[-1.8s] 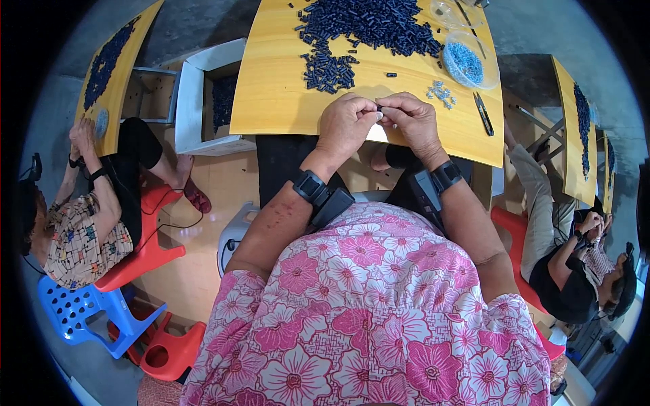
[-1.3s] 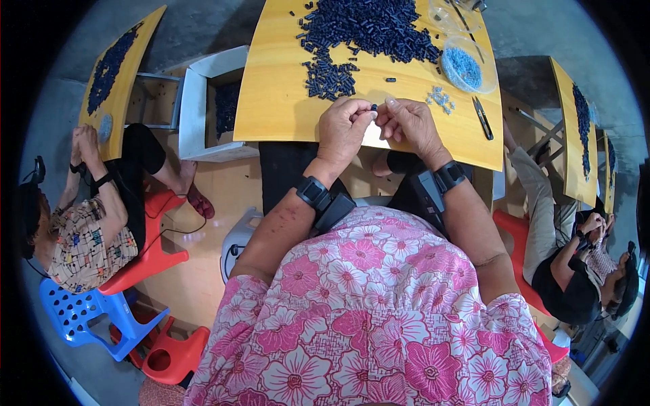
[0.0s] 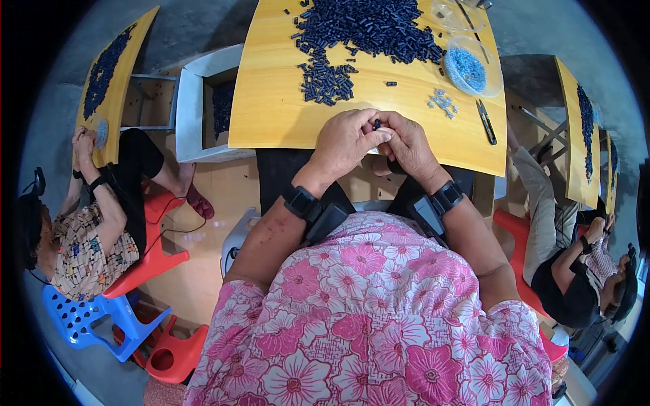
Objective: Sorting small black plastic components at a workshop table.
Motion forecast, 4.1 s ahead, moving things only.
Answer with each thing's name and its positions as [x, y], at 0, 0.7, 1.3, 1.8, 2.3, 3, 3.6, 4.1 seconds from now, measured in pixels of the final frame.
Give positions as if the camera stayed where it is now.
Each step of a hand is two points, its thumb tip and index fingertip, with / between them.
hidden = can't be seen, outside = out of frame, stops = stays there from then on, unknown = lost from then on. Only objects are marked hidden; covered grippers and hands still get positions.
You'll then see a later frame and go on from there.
small black plastic cylinder: [377, 124] [379, 127] [378, 128] [389, 122] [506, 185] hidden hidden hidden
left hand: [387, 137]/[377, 119] [389, 141]/[382, 120] [388, 139]/[379, 123] [380, 140]/[380, 109] [364, 137]/[372, 115] [369, 140]/[379, 130] [372, 141]/[382, 133] [371, 138]/[379, 127]
right hand: [375, 129]/[368, 119] [379, 142]/[374, 125] [379, 140]/[375, 129] [392, 130]/[384, 121] [507, 192]/[508, 184] [472, 163]/[469, 160] [394, 95]/[393, 92] [393, 105]/[391, 101]

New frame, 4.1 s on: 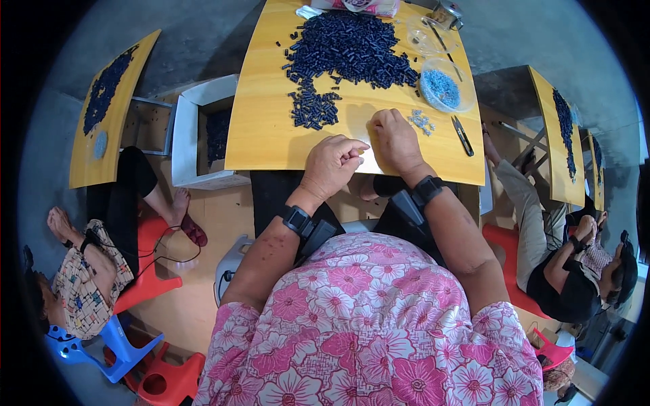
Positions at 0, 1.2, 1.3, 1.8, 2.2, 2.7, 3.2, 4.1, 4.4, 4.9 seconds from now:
right hand: [376, 129]/[374, 124] [372, 156]/[374, 144] [371, 157]/[374, 145] [371, 158]/[373, 143] [372, 155]/[374, 143] [367, 158]/[366, 144] [381, 151]/[381, 145] [410, 135]/[414, 129] [411, 138]/[411, 136] [409, 142]/[410, 140]

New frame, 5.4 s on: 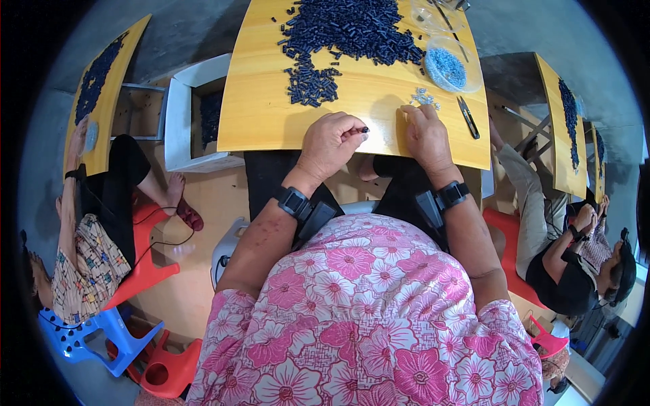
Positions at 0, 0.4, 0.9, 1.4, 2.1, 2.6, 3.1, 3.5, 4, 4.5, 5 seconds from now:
right hand: [410, 124]/[403, 115] [381, 127]/[375, 121] [373, 126]/[365, 123] [374, 127]/[366, 125] [371, 134]/[363, 123] [375, 135]/[369, 124] [376, 137]/[368, 129] [359, 108]/[360, 104] [348, 97]/[347, 93] [348, 99]/[345, 96] [355, 113]/[351, 106]

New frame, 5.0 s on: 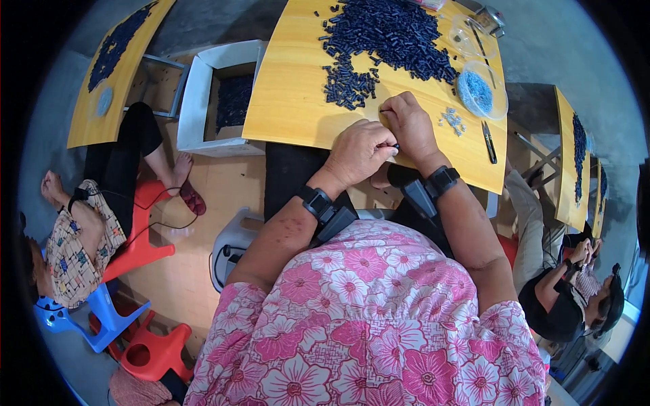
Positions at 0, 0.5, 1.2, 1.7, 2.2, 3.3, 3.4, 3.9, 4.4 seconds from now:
small black plastic cylinder: [395, 146] [393, 140] [387, 132] [388, 132] [389, 133] [391, 136] stops
left hand: [391, 150]/[387, 147] [390, 146]/[386, 143] [386, 138]/[383, 133] [384, 137]/[381, 133] [387, 138]/[382, 135] stops
right hand: [385, 121]/[382, 113] [389, 130]/[392, 122] [398, 138]/[397, 130] [399, 140]/[397, 131] [401, 143]/[402, 138] [403, 136]/[402, 132] [403, 136]/[402, 131] [404, 136]/[402, 130] [396, 158]/[393, 136]

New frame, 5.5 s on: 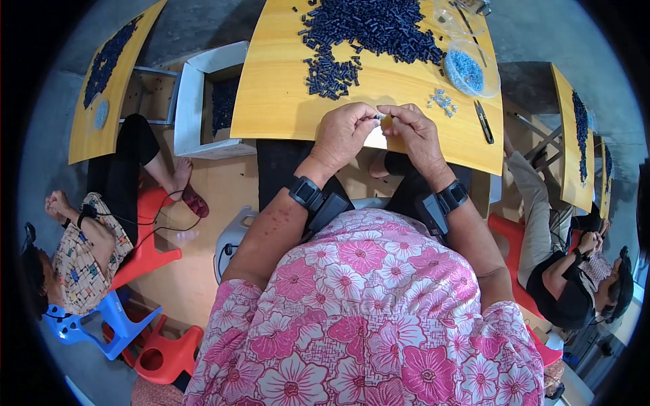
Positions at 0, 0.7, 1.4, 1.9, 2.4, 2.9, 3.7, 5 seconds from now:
right hand: [387, 125]/[381, 111] [389, 118]/[388, 113] [385, 122]/[384, 115] [388, 121]/[386, 115] [387, 121]/[385, 116] [389, 121]/[381, 115] [384, 120]/[379, 113] [384, 107]/[374, 106]

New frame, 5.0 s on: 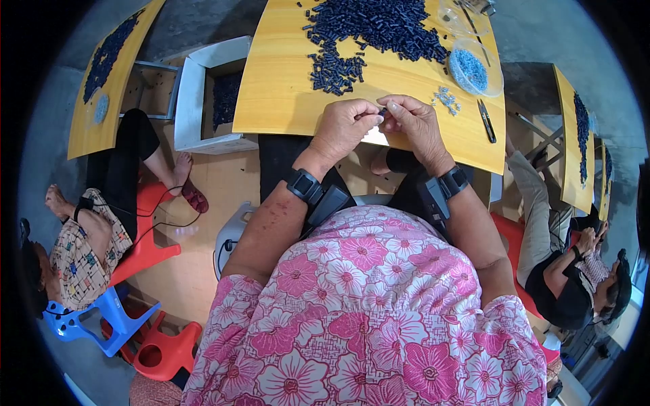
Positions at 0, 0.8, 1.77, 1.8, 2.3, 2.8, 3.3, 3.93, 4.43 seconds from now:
small black plastic cylinder: [382, 113] [381, 117] [380, 107] [380, 107] [382, 111] [381, 114] [381, 120] [382, 121] [431, 135]
left hand: [377, 118]/[377, 117] [377, 121]/[377, 121] [374, 113]/[375, 108] [374, 113]/[376, 108] [373, 114]/[377, 110] [385, 126]/[381, 103] [392, 132]/[384, 111] [391, 131]/[382, 113] [379, 139]/[386, 108]
right hand: [388, 104]/[378, 103] [383, 113]/[381, 114] [386, 103]/[377, 121] [386, 104]/[377, 121] [386, 104]/[379, 122] [375, 125]/[375, 115] [379, 129]/[377, 113] [382, 129]/[377, 115] [431, 145]/[431, 130]

